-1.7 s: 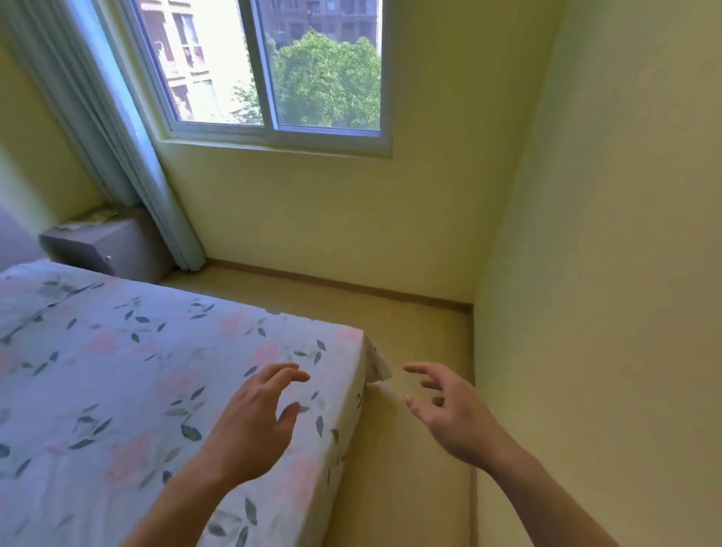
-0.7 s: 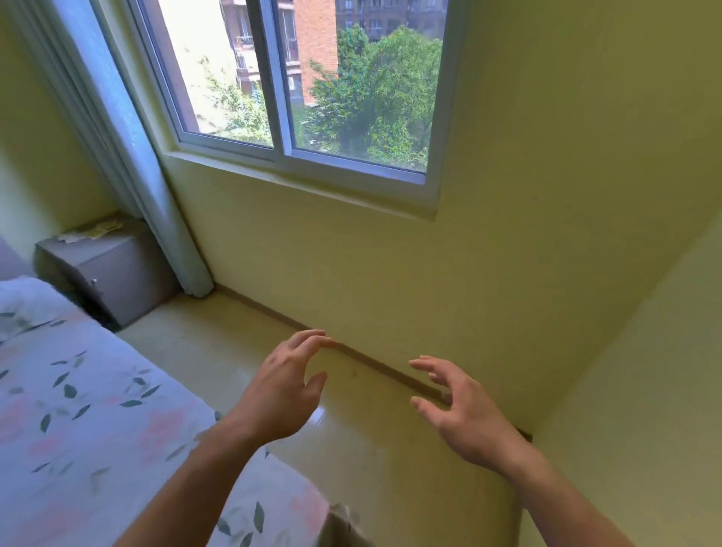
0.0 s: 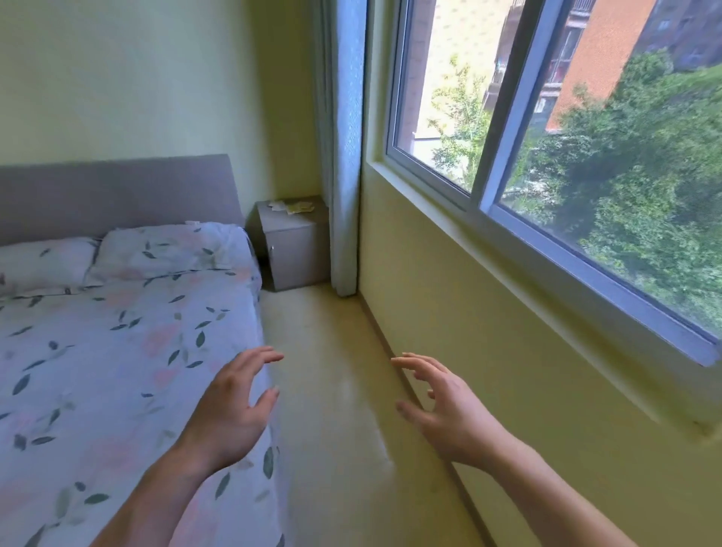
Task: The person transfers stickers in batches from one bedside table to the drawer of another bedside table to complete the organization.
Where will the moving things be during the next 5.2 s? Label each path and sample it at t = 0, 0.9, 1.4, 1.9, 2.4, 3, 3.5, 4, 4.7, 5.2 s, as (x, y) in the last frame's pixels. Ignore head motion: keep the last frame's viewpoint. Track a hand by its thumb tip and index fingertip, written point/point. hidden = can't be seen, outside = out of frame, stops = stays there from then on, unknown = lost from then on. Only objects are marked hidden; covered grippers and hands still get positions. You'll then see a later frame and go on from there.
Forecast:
left hand: (275, 387)/(284, 357) (304, 215)/(304, 204) (264, 184)/(265, 175) (278, 157)/(279, 152) (270, 158)/(270, 155) (270, 179)/(268, 180) (281, 197)/(268, 202) (280, 206)/(275, 206) (275, 201)/(273, 202) (274, 199)/(272, 200)
right hand: (397, 402)/(392, 360) (352, 219)/(348, 206) (309, 182)/(305, 173) (310, 160)/(309, 155) (299, 148)/(298, 146) (292, 178)/(293, 177) (289, 205)/(298, 202) (290, 206)/(295, 206) (301, 204)/(306, 205) (298, 206)/(302, 203)

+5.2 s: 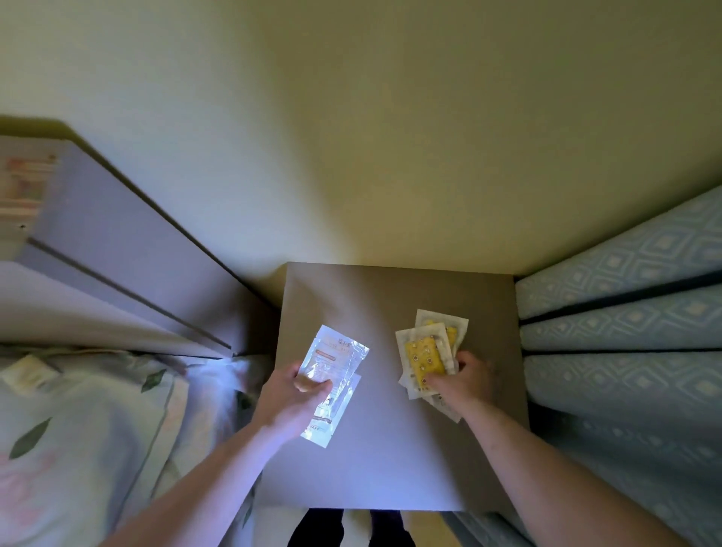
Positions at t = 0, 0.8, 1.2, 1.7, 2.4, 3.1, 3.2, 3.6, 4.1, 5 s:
bunch of white sticker packets: (331, 381) outside hidden hidden hidden hidden hidden hidden hidden hidden
bunch of yellow sticker packets: (431, 361) outside hidden hidden hidden hidden hidden hidden hidden hidden
left hand: (332, 381)/(320, 385) outside unknown
right hand: (422, 378)/(441, 369) outside unknown

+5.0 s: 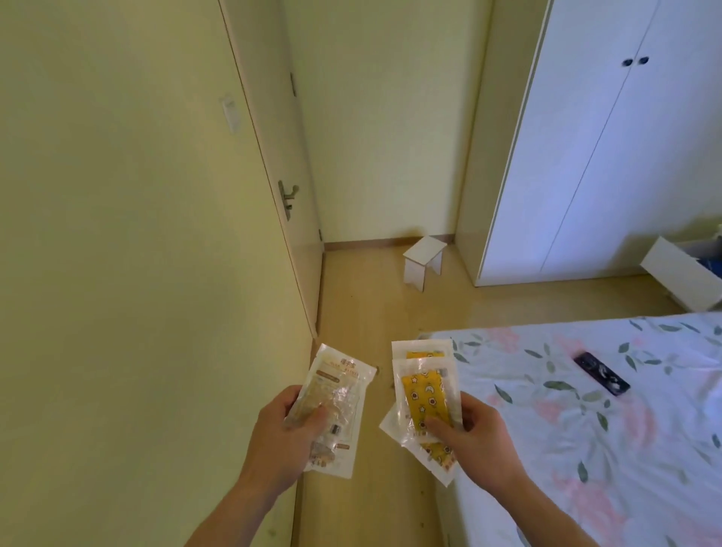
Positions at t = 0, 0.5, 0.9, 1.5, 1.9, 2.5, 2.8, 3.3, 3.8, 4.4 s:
bunch of white sticker packets: (334, 409) (359, 256) (391, 208) (433, 158) (482, 152) (581, 150) (622, 152) (682, 166) (712, 192) (693, 254)
bunch of yellow sticker packets: (424, 406) (424, 259) (437, 216) (467, 163) (506, 161) (606, 160) (657, 158) outside outside outside
left hand: (329, 413)/(330, 402) (356, 246)/(357, 242) (390, 191)/(392, 188) (431, 143)/(435, 143) (480, 135)/(480, 137) (578, 131)/(579, 133) (621, 133)/(625, 133) (684, 147)/(686, 148) (719, 174)/(717, 177) (698, 240)/(699, 242)
right hand: (430, 426)/(429, 409) (422, 267)/(423, 258) (434, 214)/(436, 210) (464, 162)/(465, 158) (501, 154)/(506, 152) (600, 152)/(606, 150) (652, 150)/(658, 148) outside outside (721, 268)/outside

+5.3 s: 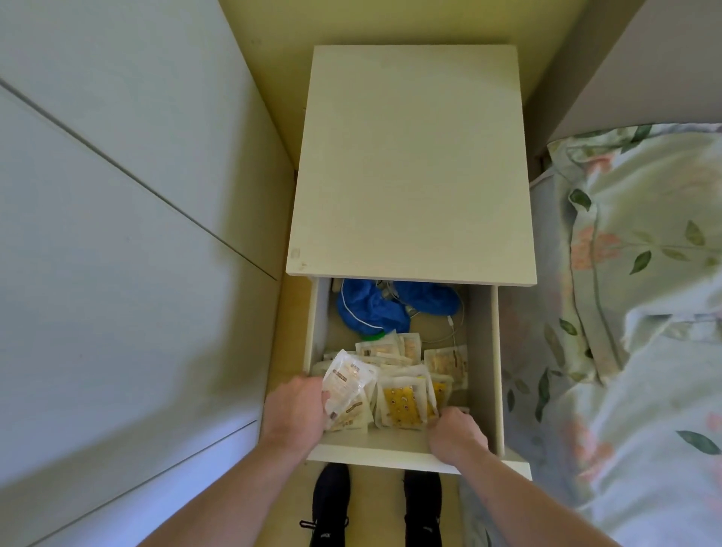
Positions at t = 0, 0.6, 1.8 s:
bunch of white sticker packets: (346, 389) (344, 390) (337, 356)
bunch of yellow sticker packets: (406, 400) (419, 398) (442, 365)
white bedside table drawer: (402, 378) (402, 378) (401, 348)
left hand: (331, 384)/(323, 383) (348, 410)/(351, 384) (309, 399)/(291, 401)
right hand: (441, 427)/(434, 431) (430, 423)/(427, 398) (475, 417)/(524, 412)

